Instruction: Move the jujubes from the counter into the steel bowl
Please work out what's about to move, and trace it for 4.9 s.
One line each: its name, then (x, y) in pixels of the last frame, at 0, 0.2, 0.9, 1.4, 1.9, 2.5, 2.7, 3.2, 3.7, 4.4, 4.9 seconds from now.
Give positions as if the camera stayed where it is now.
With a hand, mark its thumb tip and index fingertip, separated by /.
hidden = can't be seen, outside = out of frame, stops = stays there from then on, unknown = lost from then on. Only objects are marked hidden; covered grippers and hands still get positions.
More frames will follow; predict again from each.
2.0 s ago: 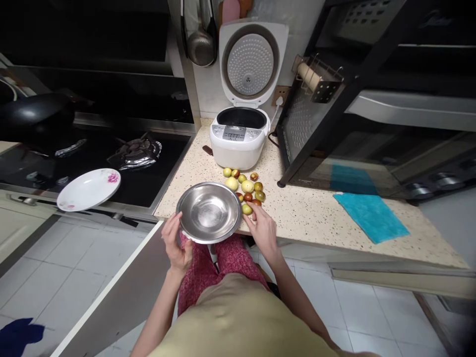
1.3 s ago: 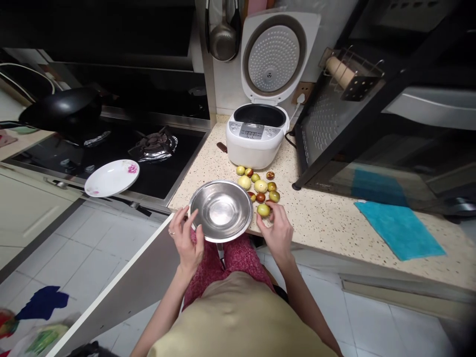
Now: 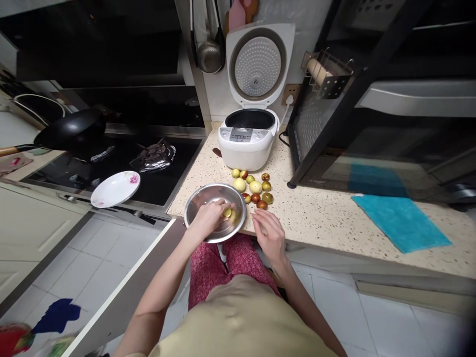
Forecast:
dark red jujube: (262, 205) (261, 205) (257, 209) (223, 223) (212, 205) (220, 206) (215, 209) stops
olive-green jujube: (268, 198) (268, 198) (268, 198) (268, 198) (268, 198) (266, 199) (266, 200) (264, 203) (241, 216) (212, 210) (208, 210)
left hand: (223, 215)/(232, 208) (224, 216)/(228, 205) (225, 227)/(227, 215) (233, 228)/(235, 215) (217, 209)/(221, 202) (218, 212)/(223, 204) (216, 213)/(221, 201) (224, 219)/(228, 210) (234, 224)/(234, 209) (216, 215)/(216, 206) (209, 214)/(210, 207)
right hand: (256, 221)/(249, 216) (262, 214)/(259, 205) (258, 213)/(259, 205) (235, 232)/(225, 222) (243, 228)/(233, 224) (266, 206)/(267, 193) (266, 205)/(265, 193) (264, 207)/(261, 197) (245, 222)/(239, 210) (231, 230)/(226, 225) (232, 230)/(227, 231)

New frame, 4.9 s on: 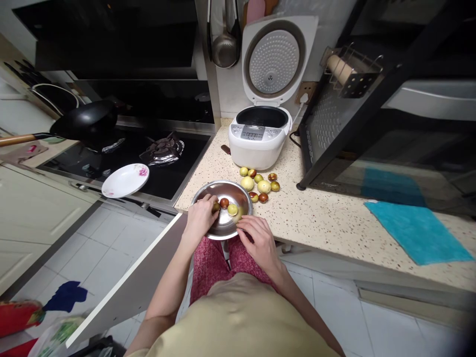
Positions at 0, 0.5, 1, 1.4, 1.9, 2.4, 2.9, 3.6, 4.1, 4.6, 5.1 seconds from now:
olive-green jujube: (215, 206) (222, 217) stops
green speckled jujube: (275, 185) (275, 185) (275, 187) (274, 188) (277, 193) (233, 221) stops
red jujube: (263, 197) (263, 197) (263, 197) (263, 197) (263, 197) (263, 197) (263, 197) (263, 198) (269, 203) (260, 198) (233, 198)
left hand: (215, 210)/(217, 204) (222, 222)/(222, 209) (221, 222)/(221, 209) (223, 225)/(224, 213) (219, 224)/(219, 212) (219, 224)/(219, 210) (221, 226)/(220, 211) (220, 225)/(221, 211) (221, 225)/(221, 211) (221, 225)/(220, 211) (222, 225)/(220, 207)
right hand: (239, 229)/(234, 229) (252, 223)/(249, 227) (278, 190)/(275, 181) (276, 192)/(272, 184) (275, 198)/(274, 190) (237, 225)/(226, 220) (237, 225)/(223, 222) (269, 204)/(260, 197) (269, 206)/(264, 198) (258, 204)/(256, 195) (236, 202)/(229, 197)

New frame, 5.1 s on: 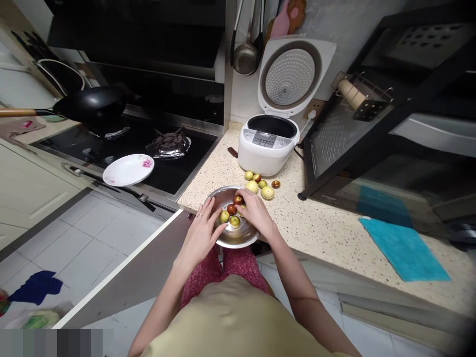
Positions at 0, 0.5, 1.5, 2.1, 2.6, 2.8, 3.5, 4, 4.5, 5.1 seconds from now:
red and yellow mottled jujube: (276, 183) (276, 183) (278, 187) (271, 193) (249, 218) (247, 223) (245, 228) stops
red and green jujube: hidden hidden hidden hidden hidden hidden hidden hidden (277, 203) (242, 215)
left hand: (227, 225)/(225, 207) (226, 224)/(224, 208) (226, 224)/(224, 208) (227, 224)/(224, 208) (227, 224)/(225, 209) (227, 224)/(225, 209) (224, 223)/(223, 207) (224, 222)/(223, 207) (235, 223)/(237, 206) (242, 222)/(243, 212)
right hand: (240, 204)/(234, 198) (238, 204)/(234, 203) (279, 191)/(273, 186) (267, 199)/(267, 191) (251, 223)/(245, 220) (249, 227)/(243, 225) (268, 204)/(261, 199) (264, 204)/(255, 198) (273, 208)/(272, 200) (246, 223)/(240, 211)

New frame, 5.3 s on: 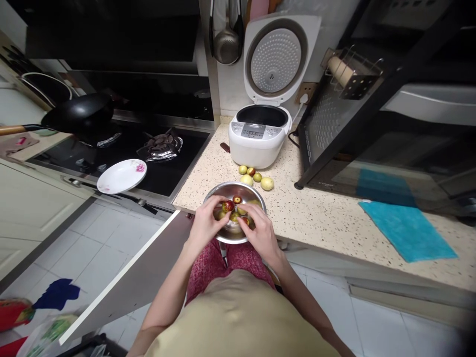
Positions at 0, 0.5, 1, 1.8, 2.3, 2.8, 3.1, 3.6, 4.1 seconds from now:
green jujube: (242, 170) (242, 170) (242, 170) (239, 170) (236, 173) (234, 172) (227, 183) (229, 225) (229, 226)
left hand: (228, 212)/(229, 203) (218, 205)/(223, 202) (226, 193)/(229, 189) (232, 169)/(241, 171) (234, 175)/(238, 171) (235, 177)/(239, 171) (230, 190)/(233, 182) (229, 228)/(235, 224) (229, 231)/(233, 226)
right hand: (240, 217)/(235, 208) (248, 219)/(240, 217) (249, 219)/(242, 219) (252, 221)/(245, 221) (258, 220)/(250, 220) (258, 220)/(251, 219) (255, 220)/(248, 220) (253, 221)/(246, 220) (252, 221)/(245, 221)

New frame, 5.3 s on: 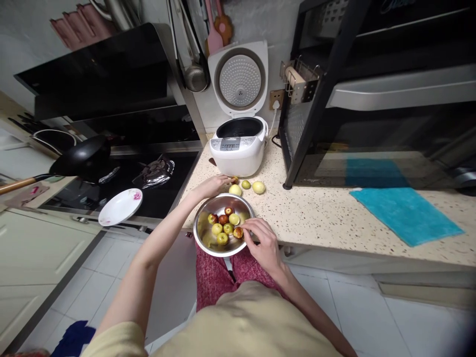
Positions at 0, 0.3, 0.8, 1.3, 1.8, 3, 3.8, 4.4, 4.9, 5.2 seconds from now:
brown and yellow jujube: (234, 180) (230, 181) (218, 188) (208, 189) (225, 223) (232, 240) stops
small green jujube: (246, 184) (246, 184) (246, 184) (246, 184) (246, 184) (246, 184) (244, 185) (246, 183) (235, 194) (230, 209)
left hand: (225, 186)/(237, 183) (225, 183)/(234, 183) (218, 191)/(224, 187) (213, 193)/(213, 188) (227, 229)/(231, 219) (230, 242)/(233, 239) (217, 239)/(221, 229) (218, 243)/(221, 229) stops
right hand: (246, 228)/(239, 230) (246, 228)/(239, 229) (246, 229)/(239, 229) (244, 228)/(237, 230) (242, 229)/(236, 231) (240, 230)/(235, 231) (247, 185)/(242, 184) (245, 185)/(240, 183) (233, 199)/(229, 193) (229, 213)/(222, 209)

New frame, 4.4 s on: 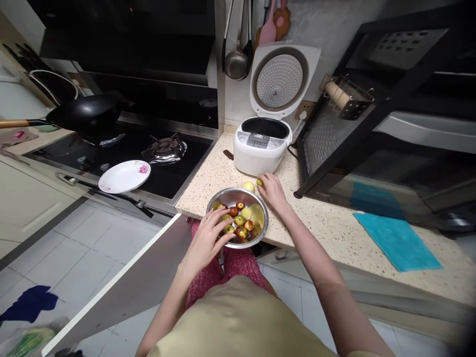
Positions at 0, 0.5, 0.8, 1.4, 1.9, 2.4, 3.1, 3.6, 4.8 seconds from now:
small green jujube: (260, 182) (255, 191) (246, 204) (232, 202) stops
large pale yellow jujube: (248, 186) (248, 186) (248, 186) (248, 186) (248, 186) (248, 186) (251, 187) (254, 178) (244, 205)
left hand: (234, 234)/(237, 222) (233, 235)/(235, 221) (234, 236)/(236, 221) (234, 235)/(235, 220) (234, 234)/(235, 221) (235, 224)/(239, 210) (254, 191)/(251, 186) (256, 186)/(256, 176) (235, 218)/(237, 202)
right hand: (260, 184)/(255, 181) (253, 195)/(250, 188) (247, 208)/(241, 202) (234, 206)/(226, 201) (236, 203)/(230, 206) (252, 221)/(247, 221) (260, 232)/(253, 233) (260, 232)/(252, 233) (275, 195)/(273, 186)

